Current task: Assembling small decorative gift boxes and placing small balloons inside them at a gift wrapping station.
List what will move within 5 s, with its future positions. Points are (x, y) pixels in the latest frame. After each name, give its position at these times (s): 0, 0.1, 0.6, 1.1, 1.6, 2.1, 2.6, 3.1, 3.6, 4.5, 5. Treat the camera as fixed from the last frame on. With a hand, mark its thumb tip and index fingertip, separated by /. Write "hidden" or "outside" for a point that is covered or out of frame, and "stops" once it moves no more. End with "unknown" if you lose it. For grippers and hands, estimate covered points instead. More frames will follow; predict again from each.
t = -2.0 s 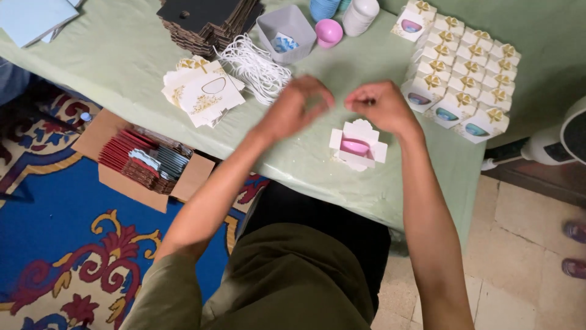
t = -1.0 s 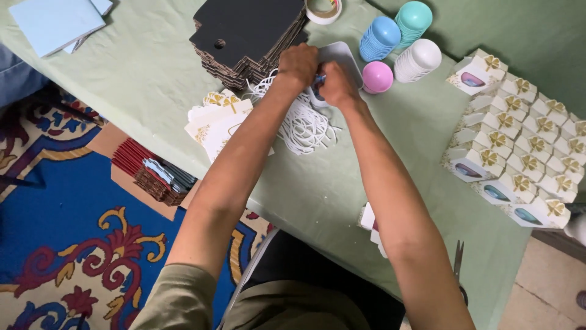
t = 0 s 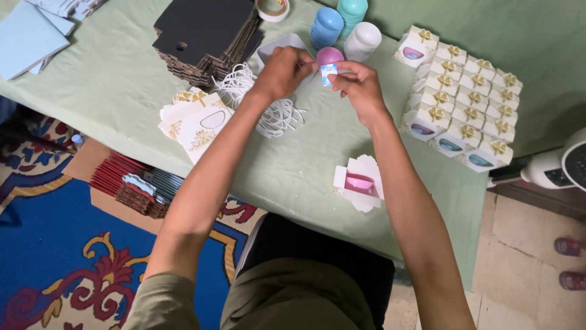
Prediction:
white and gold gift box with pink cup: (360, 184) (360, 184) (360, 184) (344, 164) (340, 161) (337, 152) (334, 151) (332, 153) (333, 152) (334, 159) (334, 163)
small blue and white packet: (329, 74) (332, 82) (345, 142) (343, 149) (346, 131) (340, 142) (333, 153) (333, 153) (333, 153) (333, 153) hidden
left hand: (318, 66)/(313, 72) (327, 76)/(323, 84) (336, 133)/(339, 132) (320, 167)/(320, 157) (328, 136)/(326, 137) (326, 128)/(324, 128) (325, 129)/(323, 128) (323, 129)/(321, 129) (324, 129)/(322, 129) (326, 139)/(328, 139) (325, 165)/(327, 160)
right hand: (329, 78)/(332, 67) (332, 84)/(336, 74) (350, 135)/(348, 128) (348, 141)/(347, 135) (350, 128)/(349, 120) (350, 134)/(344, 123) (343, 137)/(338, 129) (343, 124)/(343, 132) (344, 119)/(348, 135) (348, 138)/(348, 146) (340, 162)/(339, 160)

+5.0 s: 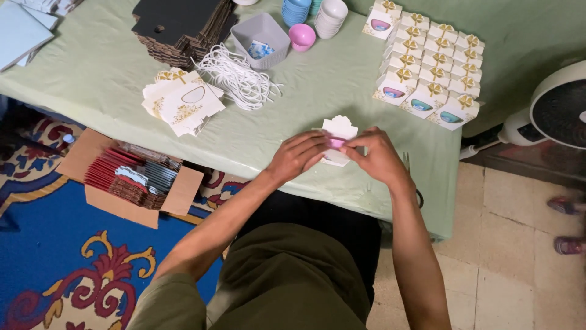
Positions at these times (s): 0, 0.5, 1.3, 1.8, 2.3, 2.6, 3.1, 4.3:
white and gold gift box with pink cup: (338, 143) (327, 146) (325, 146) (325, 146) (325, 146) (325, 146) (325, 146) (331, 139)
white cord: hidden hidden hidden hidden (261, 77) (293, 98) (320, 169) (373, 202)
left hand: (327, 151)/(330, 147) (303, 134)/(305, 132) (247, 91)/(251, 92) (245, 92)/(250, 92) (255, 85)/(255, 82) (263, 101)/(263, 93) (299, 143)/(298, 132) (374, 165)/(361, 133)
right hand: (341, 151)/(341, 149) (329, 138)/(328, 136) (266, 98)/(261, 94) (265, 96)/(263, 94) (273, 79)/(270, 74) (301, 101)/(301, 93) (327, 170)/(326, 158) (382, 182)/(385, 176)

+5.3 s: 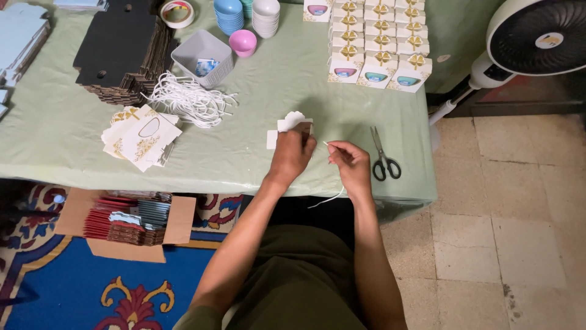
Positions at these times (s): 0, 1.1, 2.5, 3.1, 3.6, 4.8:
white and gold gift box with pink cup: (290, 131) (295, 136) (303, 138) stops
white cord: (339, 191) (333, 190) (329, 186) stops
left hand: (311, 137)/(310, 125) (307, 137)/(315, 129) (299, 132)/(297, 124) (288, 123)/(287, 119) (298, 126)/(294, 120) (303, 142)/(302, 142)
right hand: (330, 147)/(330, 143) (320, 143)/(318, 140) (322, 141)/(313, 132) (309, 140)/(307, 135) (311, 137)/(315, 123) (311, 138)/(307, 132)

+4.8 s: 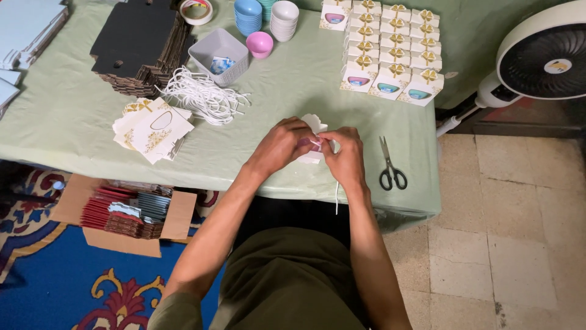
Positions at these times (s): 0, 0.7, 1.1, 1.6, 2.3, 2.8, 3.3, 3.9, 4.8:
left hand: (316, 146)/(314, 146) (311, 137)/(307, 139) (314, 140)/(313, 141) (316, 144)/(319, 140) (315, 144)/(319, 140) (310, 143)/(319, 137) (313, 140)/(320, 137) (310, 136)/(316, 131) (308, 137)/(315, 129)
right hand: (323, 143)/(320, 136) (322, 145)/(321, 139) (319, 145)/(321, 137) (321, 145)/(322, 136) (319, 141)/(324, 130) (319, 140)/(329, 128) (320, 141)/(330, 129) (320, 145)/(323, 138) (322, 144)/(319, 133)

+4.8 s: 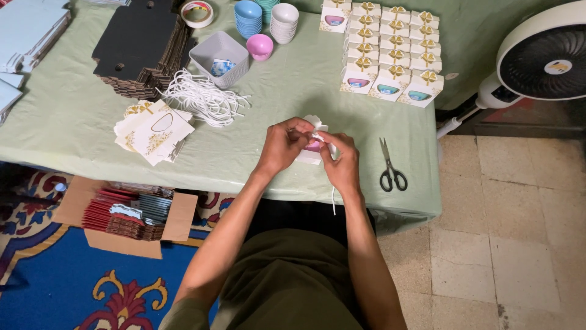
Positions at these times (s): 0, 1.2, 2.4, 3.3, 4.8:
left hand: (308, 138)/(314, 130) (314, 140)/(316, 127) (317, 137)/(317, 129) (319, 135)/(315, 130) (323, 139)/(319, 132)

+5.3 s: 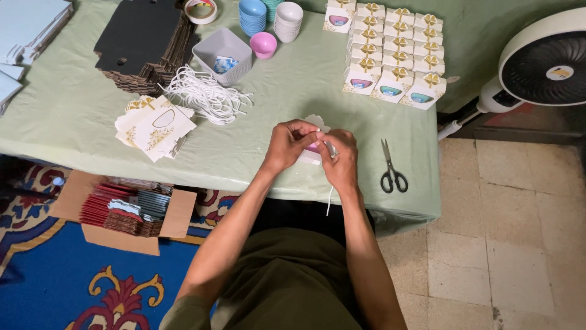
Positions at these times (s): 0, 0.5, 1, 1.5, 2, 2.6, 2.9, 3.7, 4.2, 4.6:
white cord: (331, 191) (330, 191) (329, 189) (330, 189) (329, 189) (329, 189) (329, 189) (334, 180) (349, 179) (348, 180)
left hand: (326, 138)/(322, 131) (325, 135)/(321, 130) (320, 132)/(322, 129) (314, 129)/(318, 129) (323, 138)/(322, 133) (322, 135)/(321, 131) (322, 134)/(321, 132) (319, 143)/(322, 135) (302, 137)/(319, 132) (317, 132)/(309, 135)
right hand: (318, 141)/(319, 139) (317, 141)/(319, 140) (317, 141)/(318, 139) (317, 141)/(319, 140) (320, 142)/(321, 140) (316, 142)/(318, 140) (317, 143)/(318, 140) (334, 153)/(338, 147) (354, 152)/(359, 147) (349, 165)/(353, 157)

